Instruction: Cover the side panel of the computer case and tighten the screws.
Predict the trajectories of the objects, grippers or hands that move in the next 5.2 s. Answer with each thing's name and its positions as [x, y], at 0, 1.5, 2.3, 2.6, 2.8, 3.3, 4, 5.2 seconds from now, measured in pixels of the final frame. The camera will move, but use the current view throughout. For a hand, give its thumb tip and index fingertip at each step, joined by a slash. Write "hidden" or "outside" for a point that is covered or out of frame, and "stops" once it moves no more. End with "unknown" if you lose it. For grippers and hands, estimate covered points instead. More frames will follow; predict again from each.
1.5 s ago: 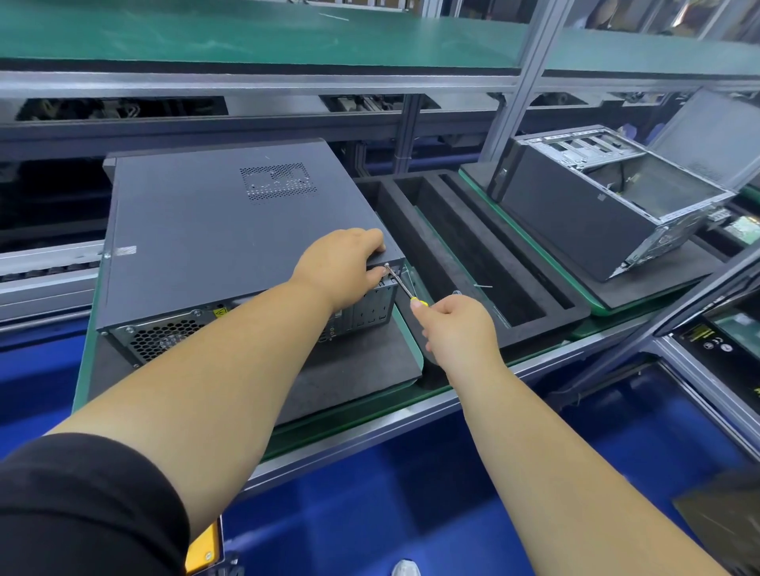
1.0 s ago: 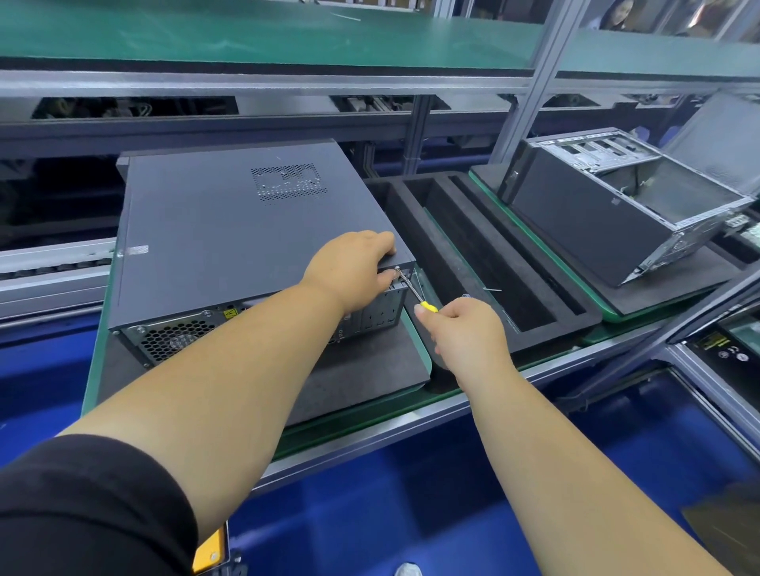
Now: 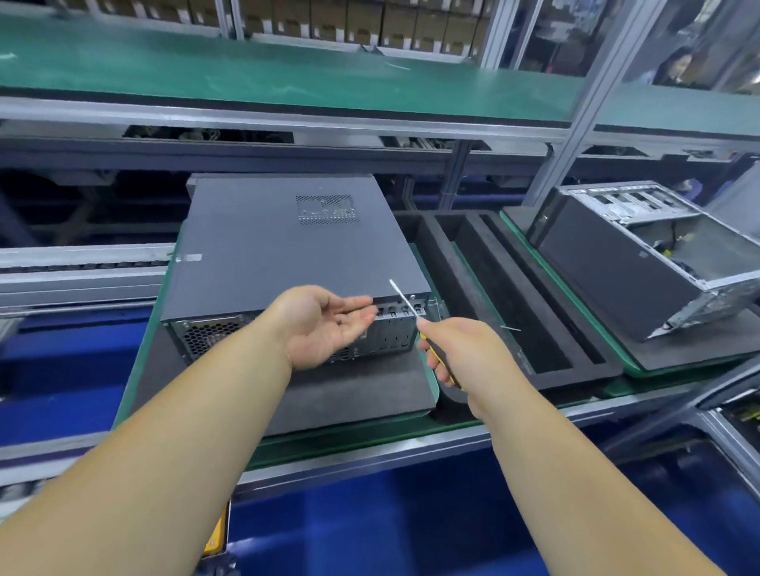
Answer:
yellow and black screwdriver: [426, 331] [310, 382] [275, 389] [272, 388] [279, 383] [280, 377] [265, 370] [261, 377]
small silver screw: hidden [255, 360] [235, 352] [236, 348] [242, 347] [249, 346] [251, 320] [251, 317]
left hand: [345, 310]/[374, 307] [253, 357]/[261, 355] [232, 347]/[239, 349] [233, 344]/[238, 352] [237, 340]/[245, 349] [247, 341]/[254, 341] [250, 324]/[266, 322] [253, 323]/[267, 325]
right hand: [420, 317]/[417, 346] [304, 375]/[317, 401] [271, 377]/[275, 411] [272, 374]/[268, 413] [279, 368]/[276, 407] [279, 371]/[280, 394] [264, 358]/[252, 374] [266, 353]/[233, 390]

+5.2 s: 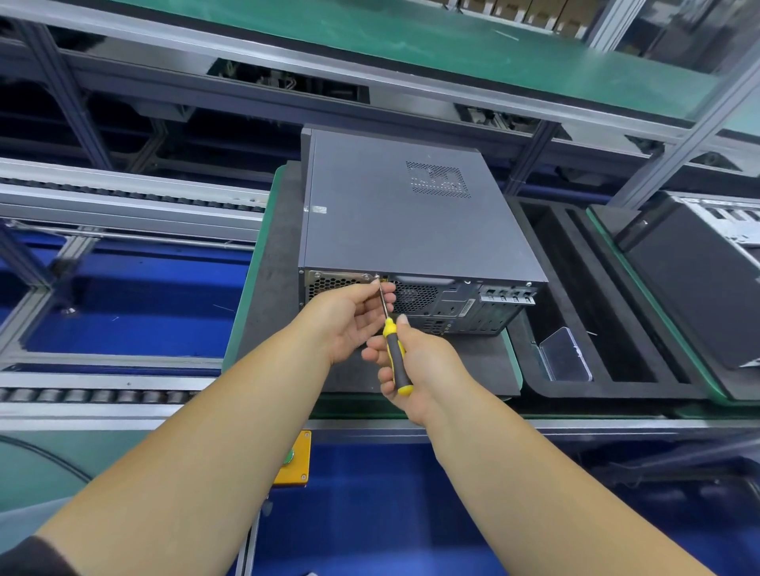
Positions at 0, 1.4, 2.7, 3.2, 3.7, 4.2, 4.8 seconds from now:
right hand: [396, 316]/[366, 345] [378, 318]/[364, 344] [393, 314]/[362, 339] [388, 308]/[361, 337] [385, 311]/[358, 342] [375, 311]/[359, 336] [373, 313]/[362, 338]

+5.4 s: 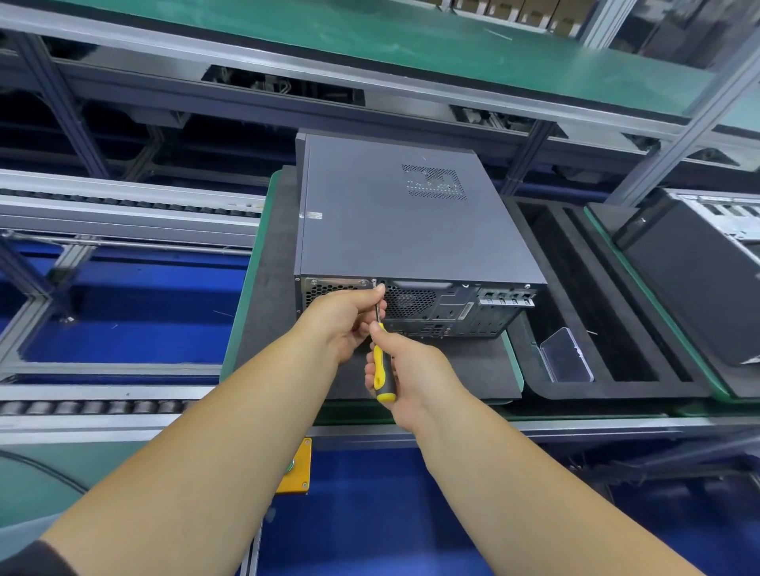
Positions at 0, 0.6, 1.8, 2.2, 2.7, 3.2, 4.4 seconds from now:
yellow and black screwdriver: [380, 347] [382, 344] [290, 561] outside outside hidden outside
left hand: [384, 290]/[383, 296] [386, 288]/[380, 301] outside/[285, 572] outside outside outside/[134, 560] [281, 521]/[280, 478]
right hand: [364, 322]/[359, 347] [382, 321]/[360, 347] [305, 524]/[292, 527] outside outside [169, 545]/[166, 553] [299, 519]/[284, 465]

